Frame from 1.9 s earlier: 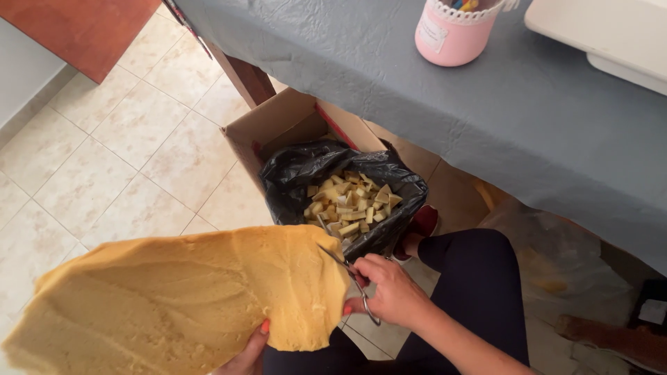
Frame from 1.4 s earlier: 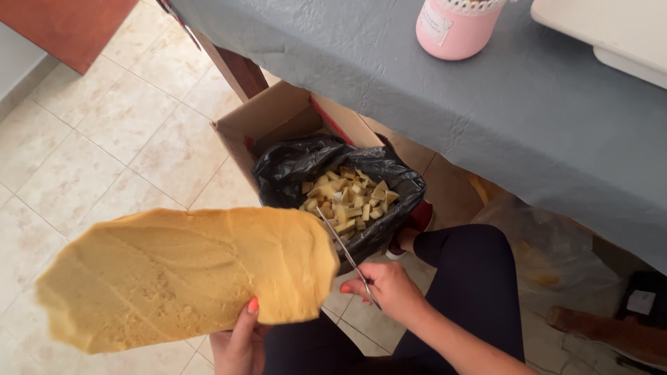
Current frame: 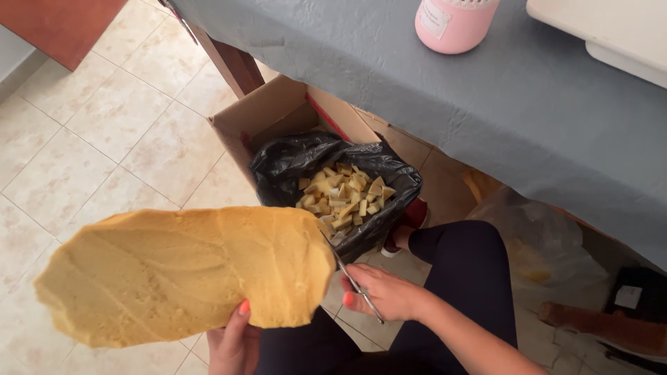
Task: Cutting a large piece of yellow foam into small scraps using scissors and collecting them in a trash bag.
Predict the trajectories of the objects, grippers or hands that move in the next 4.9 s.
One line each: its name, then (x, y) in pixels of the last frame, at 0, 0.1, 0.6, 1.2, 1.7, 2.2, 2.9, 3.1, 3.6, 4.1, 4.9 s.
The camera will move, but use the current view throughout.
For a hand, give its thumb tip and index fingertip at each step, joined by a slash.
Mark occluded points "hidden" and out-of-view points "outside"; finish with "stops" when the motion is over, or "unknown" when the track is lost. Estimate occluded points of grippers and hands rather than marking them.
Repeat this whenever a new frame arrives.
large yellow foam piece: (190, 273) (190, 278) (196, 265) (193, 263) (195, 273) (192, 261) (225, 256) (230, 256) (163, 274) (190, 308) (177, 294)
metal scissors: (345, 271) (344, 270) (341, 271) (340, 266) (347, 264) (354, 262) (348, 271) (346, 263) (347, 268) (337, 269) (337, 257)
left hand: (245, 304)/(224, 268) (252, 305)/(223, 268) (246, 297)/(224, 263) (247, 298)/(225, 262) (259, 310)/(243, 273) (240, 301)/(221, 261) (248, 298)/(239, 260) (245, 296)/(238, 258) (245, 300)/(208, 261) (274, 307)/(242, 284) (267, 296)/(228, 275)
right hand: (341, 296)/(351, 293) (337, 296)/(350, 293) (331, 297)/(352, 307) (328, 288)/(353, 298) (343, 288)/(347, 289) (351, 282)/(357, 290) (339, 300)/(362, 300) (338, 294)/(358, 301) (340, 310)/(361, 283) (322, 295)/(351, 293) (327, 281)/(348, 295)

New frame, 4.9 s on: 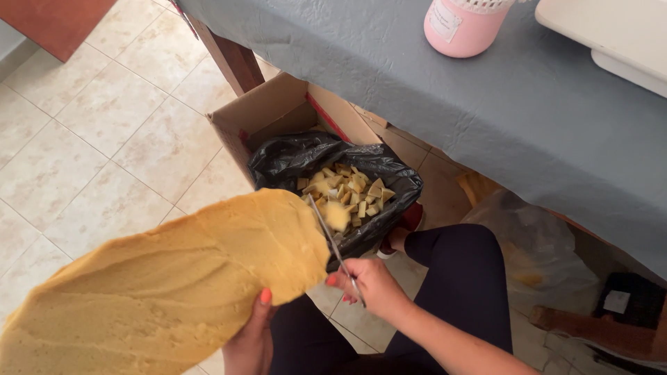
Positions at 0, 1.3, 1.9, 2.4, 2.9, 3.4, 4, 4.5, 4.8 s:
large yellow foam piece: (175, 290) (196, 236) (206, 261) (206, 255) (185, 261) (192, 279) (201, 265) (215, 263) (223, 259)
metal scissors: (338, 255) (375, 221) (358, 267) (347, 251) (357, 249) (342, 263) (348, 250) (332, 270) (330, 267)
left hand: (267, 293)/(226, 272) (210, 326)/(208, 269) (241, 307)/(218, 259) (242, 293)/(212, 253) (237, 292)/(197, 257) (256, 301)/(215, 269) (235, 298)/(215, 260) (244, 291)/(231, 259) (242, 290)/(232, 260)
right hand: (327, 279)/(348, 293) (349, 247)/(337, 229) (355, 319)/(358, 279) (338, 286)/(364, 281) (352, 282)/(360, 275) (327, 288)/(356, 285) (349, 272)/(345, 283) (321, 288)/(328, 299) (322, 286)/(332, 305)

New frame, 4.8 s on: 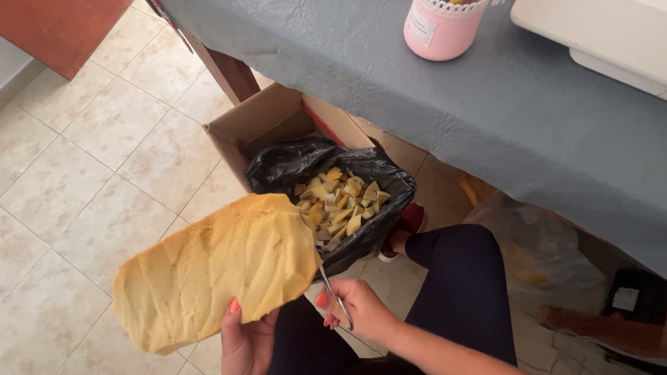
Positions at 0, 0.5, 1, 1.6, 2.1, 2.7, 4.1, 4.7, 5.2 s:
large yellow foam piece: (216, 271) (207, 273) (183, 282) (182, 281) (179, 294) (177, 262) (208, 273) (188, 262) (197, 267)
metal scissors: (323, 275) (328, 270) (338, 270) (347, 257) (336, 250) (346, 240) (347, 267) (354, 256) (340, 264)
left hand: (234, 302)/(226, 272) (236, 305)/(217, 270) (235, 309)/(194, 276) (243, 303)/(197, 271) (261, 297)/(213, 273) (245, 284)/(209, 255) (246, 306)/(230, 270) (233, 300)/(210, 257) (241, 299)/(223, 262)
right hand: (314, 295)/(326, 313) (318, 283)/(333, 304) (328, 308)/(347, 286) (334, 284)/(355, 281) (325, 286)/(359, 270) (342, 265)/(361, 275) (344, 298)/(356, 291) (347, 288)/(362, 281) (331, 295)/(363, 286)

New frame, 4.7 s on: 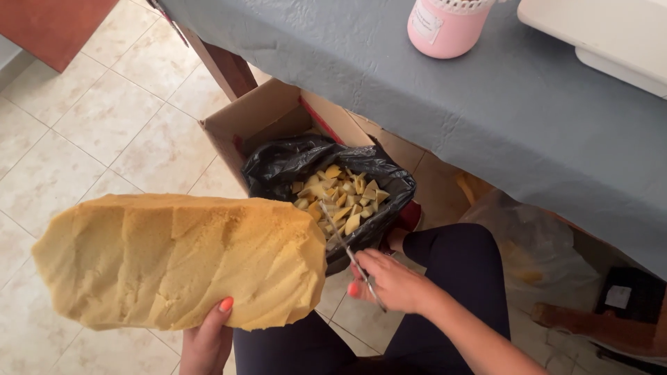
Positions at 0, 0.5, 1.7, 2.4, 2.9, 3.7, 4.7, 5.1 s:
large yellow foam piece: (182, 261) (192, 267) (198, 262) (215, 270) (226, 261) (224, 251) (212, 255) (155, 268)
metal scissors: (351, 256) (337, 265) (345, 260) (338, 276) (337, 269) (339, 265) (343, 253) (367, 259)
left hand: (228, 301)/(205, 256) (236, 300)/(219, 261) (232, 298)/(208, 259) (239, 304)/(228, 270) (238, 293)/(227, 261) (232, 285)/(228, 250) (224, 292)/(221, 257) (196, 308)/(168, 261)
right hand: (345, 289)/(359, 282) (328, 296)/(360, 287) (337, 285)/(356, 294) (330, 307)/(349, 300) (328, 296)/(344, 306) (328, 288)/(353, 302) (336, 280)/(352, 297) (382, 283)/(370, 303)

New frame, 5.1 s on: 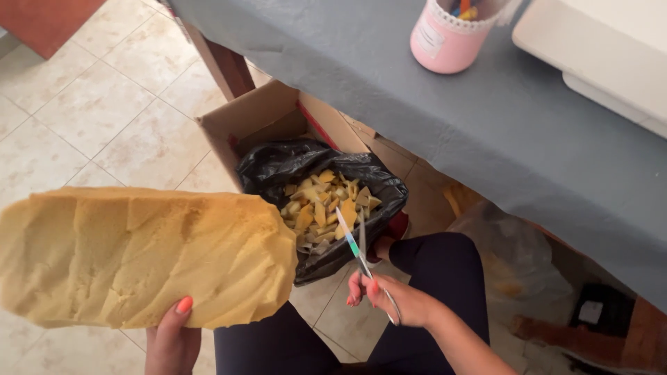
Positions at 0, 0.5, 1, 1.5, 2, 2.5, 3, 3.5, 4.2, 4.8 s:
large yellow foam piece: (146, 258) (85, 228) (184, 245) (217, 246) (201, 287) (159, 294) (164, 283) (176, 291) (159, 284) (157, 298)
metal scissors: (360, 258) (374, 259) (390, 259) (386, 248) (371, 256) (401, 278) (377, 274) (336, 269) (339, 258) (323, 256)
left hand: (186, 301)/(159, 252) (149, 305)/(141, 269) (166, 305)/(131, 280) (185, 302)/(52, 300) (222, 353)/(218, 291) (165, 348)/(166, 290) (175, 332)/(174, 279) (207, 337)/(172, 291) (195, 328)/(161, 288) (213, 338)/(162, 298)

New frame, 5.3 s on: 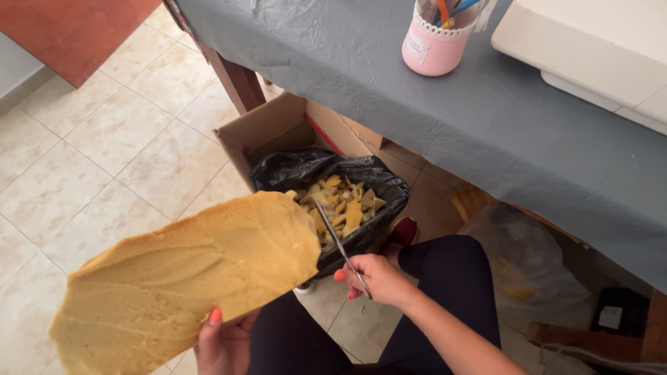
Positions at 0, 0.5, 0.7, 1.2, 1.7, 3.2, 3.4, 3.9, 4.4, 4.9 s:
large yellow foam piece: (188, 279) (202, 275) (203, 275) (208, 278) (200, 270) (205, 281) (202, 276) (204, 274) (209, 280) (211, 271)
metal scissors: (343, 251) (336, 265) (333, 266) (340, 269) (339, 257) (347, 257) (344, 253) (353, 250) (348, 255) (348, 253)
left hand: (218, 312)/(195, 282) (232, 310)/(203, 278) (229, 310)/(208, 278) (235, 312)/(202, 278) (216, 305)/(210, 273) (240, 313)/(214, 277) (233, 310)/(201, 272) (232, 307)/(200, 269) (246, 314)/(217, 283) (243, 305)/(213, 267)
right hand: (335, 273)/(341, 284) (328, 278)/(336, 293) (322, 283)/(327, 296) (332, 273)/(345, 302) (327, 274)/(346, 297) (337, 278)/(355, 288) (335, 277)/(357, 287) (345, 270)/(363, 275) (336, 276)/(372, 275) (337, 276)/(363, 285)

